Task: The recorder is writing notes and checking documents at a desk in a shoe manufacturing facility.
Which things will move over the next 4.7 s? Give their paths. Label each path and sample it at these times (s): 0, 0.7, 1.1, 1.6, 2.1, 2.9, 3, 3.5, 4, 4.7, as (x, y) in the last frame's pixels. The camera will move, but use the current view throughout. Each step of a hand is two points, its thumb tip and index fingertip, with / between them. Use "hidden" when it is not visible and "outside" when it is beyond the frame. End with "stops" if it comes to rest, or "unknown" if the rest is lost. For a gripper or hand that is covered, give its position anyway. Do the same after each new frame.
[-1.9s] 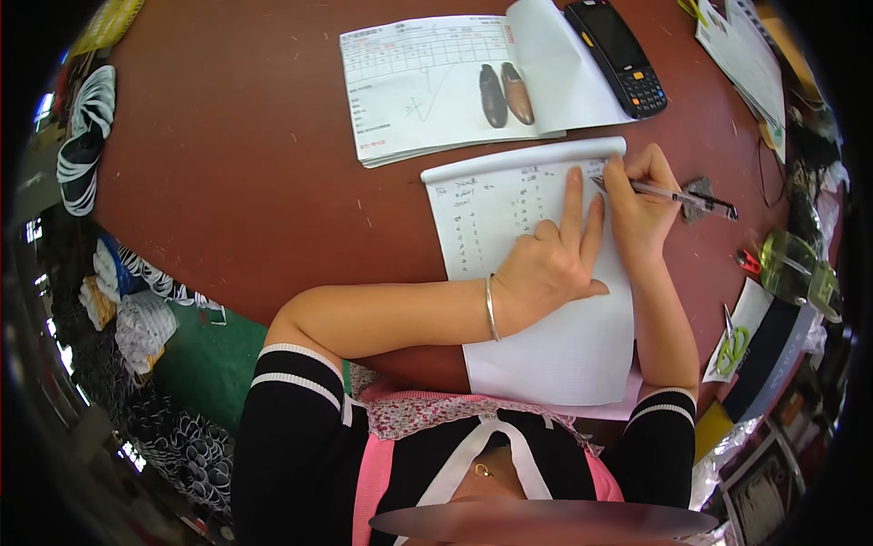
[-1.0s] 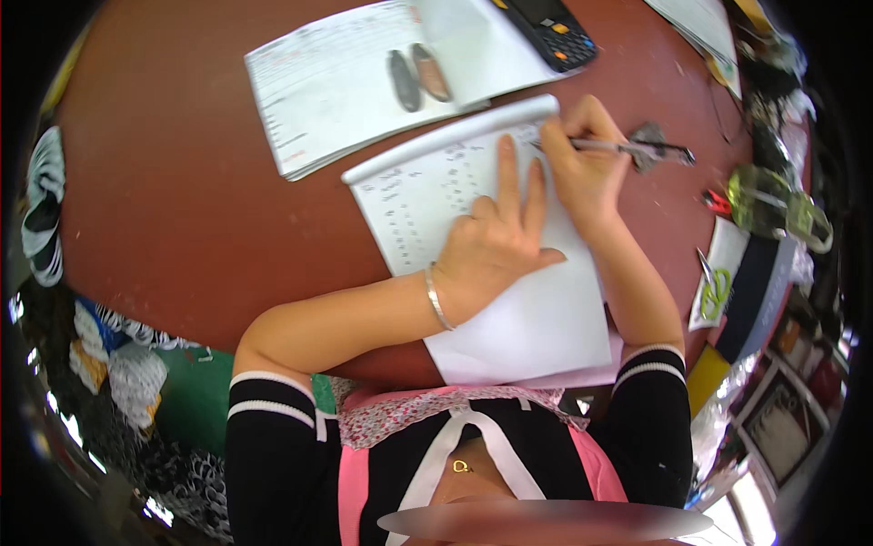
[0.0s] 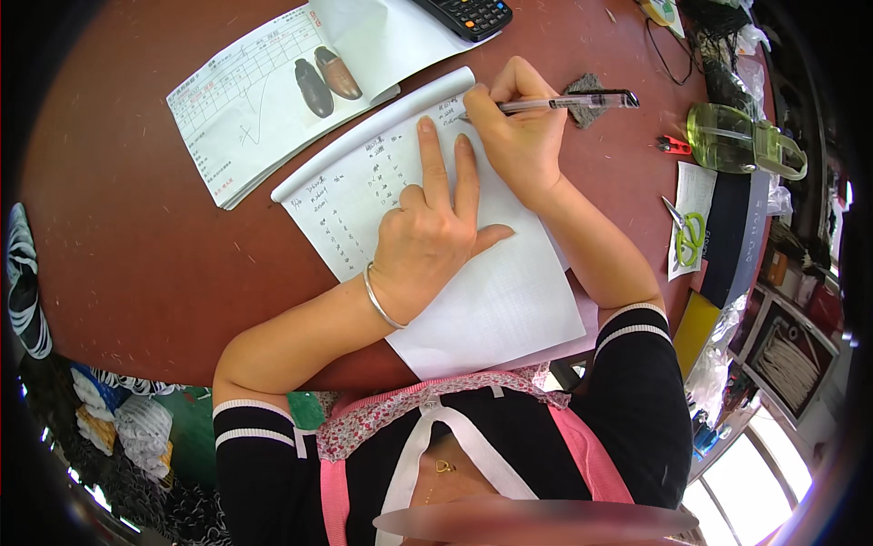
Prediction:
clear pen with black cap: (551, 104) (541, 106) (545, 128) (535, 123) (540, 126) (548, 131) stops
right hand: (472, 91)/(498, 110) (463, 100)/(497, 120) (465, 109)/(497, 130) (456, 107)/(489, 126) unknown

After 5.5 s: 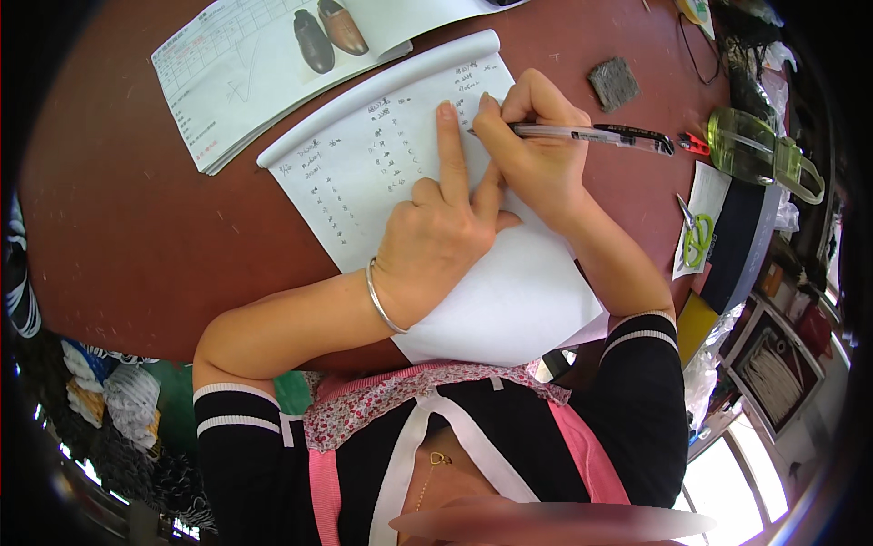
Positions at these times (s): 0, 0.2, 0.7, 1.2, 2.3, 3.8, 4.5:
clear pen with black cap: (573, 134) (576, 135) (583, 138) (577, 140) (578, 142) (583, 84) (582, 88)
left hand: (493, 212)/(488, 141) (492, 212)/(486, 140) (504, 220)/(482, 156) (495, 229)/(489, 144) (492, 218)/(487, 153) (494, 222)/(511, 127) (504, 220)/(511, 128)

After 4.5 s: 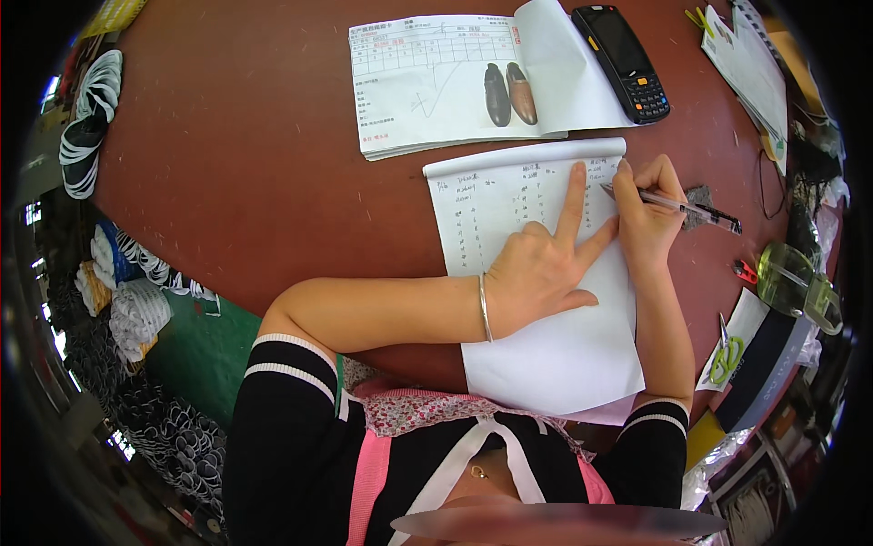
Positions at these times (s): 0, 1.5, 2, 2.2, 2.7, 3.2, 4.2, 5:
clear pen with black cap: (675, 205) (671, 210) (676, 214) (680, 216) (676, 222) (672, 224) (673, 239) (672, 233)
left hand: (582, 296)/(614, 221) (572, 292)/(609, 217) (581, 295)/(615, 219) (583, 296)/(618, 221) (577, 293)/(613, 221) (577, 291)/(606, 223) (574, 290)/(616, 230) (581, 295)/(596, 230)
right hand: (619, 163)/(639, 193) (615, 174)/(634, 202) (622, 178)/(642, 206) (625, 183)/(645, 209) (619, 186)/(641, 214) (618, 186)/(641, 214) (618, 200)/(639, 228) (622, 188)/(638, 218)

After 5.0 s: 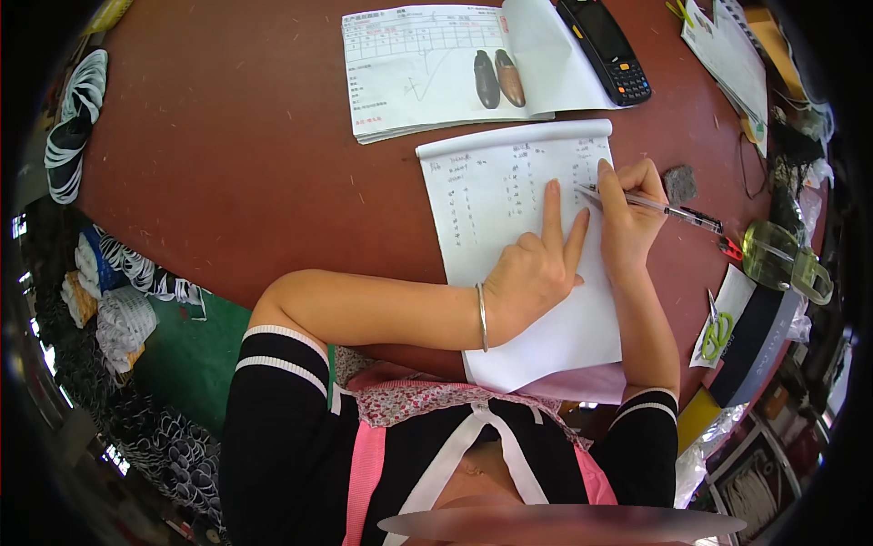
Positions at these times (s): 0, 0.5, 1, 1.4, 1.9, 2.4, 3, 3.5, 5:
clear pen with black cap: (652, 205) (630, 199) (631, 199) (630, 201) (641, 204) (655, 197) (644, 200) (647, 182) (619, 102)
booklet of shoe order forms: (471, 66) (471, 66) (471, 66) (471, 66) (471, 66) (471, 66) (471, 66) (469, 54) (501, 57)
black handheld scanner: (604, 46) (604, 46) (604, 46) (604, 46) (604, 46) (604, 46) (604, 46) (604, 46) (618, 60)
left hand: (566, 273)/(576, 206) (560, 271)/(570, 211) (557, 270)/(567, 211) (560, 271)/(569, 212) (559, 267)/(571, 210) (359, 114)/(356, 58) (375, 37)/outside (360, 48)/(361, 65) (570, 126)/(553, 30)
right hand: (600, 164)/(617, 191) (568, 161)/(591, 188) (571, 164)/(594, 192) (574, 165)/(597, 191) (592, 146)/(602, 166) (634, 131)/(630, 118) (615, 132)/(616, 121) (618, 119)/(611, 104) (594, 83)/(627, 57)

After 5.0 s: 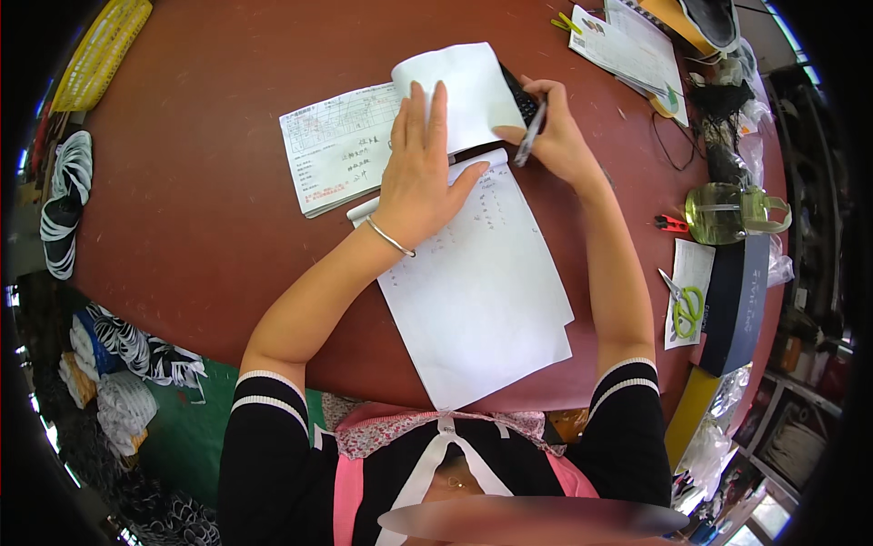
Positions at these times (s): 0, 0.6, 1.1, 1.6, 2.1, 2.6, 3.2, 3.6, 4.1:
clear pen with black cap: (532, 132) (524, 127) (561, 125) (547, 201) (533, 255) (587, 186) (585, 271) (601, 264) (552, 263)
white handwritten notepad: (467, 280) (467, 280) (467, 280) (467, 280) (506, 317) (563, 250) (553, 236) (553, 236) (563, 240)
black handheld scanner: (518, 96) (498, 86) (509, 75) (500, 87) stops
loose order sheet with shoe picture and handwriting: (338, 147) (338, 147) (338, 147) (338, 147) (338, 147) (338, 147) (338, 147) (338, 147) (359, 149)
left hand: (484, 167)/(448, 90) (468, 152)/(419, 79) (483, 180)/(483, 129) (410, 255)/(417, 220) (445, 239)/(450, 218) (491, 297)/(507, 250) (499, 329)/(528, 281) (507, 333)/(532, 280) (327, 131)/(301, 97)
right hand: (504, 123)/(532, 89) (503, 118)/(528, 85) (524, 106)/(547, 86) (521, 164)/(531, 155) (534, 227)/(529, 209) (584, 160)/(586, 149) (556, 237)/(570, 225) (589, 210)/(581, 201) (517, 213)/(521, 196)

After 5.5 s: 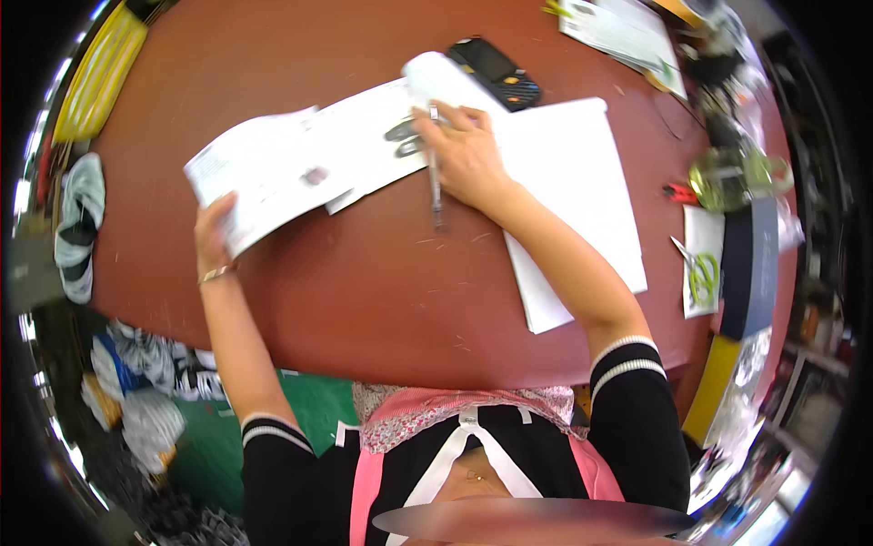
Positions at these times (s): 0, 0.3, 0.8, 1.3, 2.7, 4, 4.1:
clear pen with black cap: (434, 171) (519, 194) (674, 278) (697, 317) (542, 136) (567, 188) (569, 189)
white handwritten notepad: (570, 207) (570, 207) (570, 207) (570, 207) (547, 219) (536, 205) (536, 205)
loose order sheet with shoe picture and handwriting: (270, 173) (341, 213) (675, 352) (691, 256) (673, 238) stops
green-handled scissors: (697, 272) (697, 272) (690, 264) (720, 292) (683, 260) stops
left hand: (229, 196)/(234, 173) (265, 240)/(317, 151) (656, 270)/(670, 238) (663, 217)/(673, 190) (475, 243)/(487, 214) (481, 272)/(489, 232) (480, 273)/(490, 235)
right hand: (429, 144)/(415, 120) (491, 181)/(481, 151) (677, 284)/(691, 276) (697, 304)/(709, 313) (532, 120)/(540, 99) (508, 177)/(534, 192) (509, 181)/(533, 195)

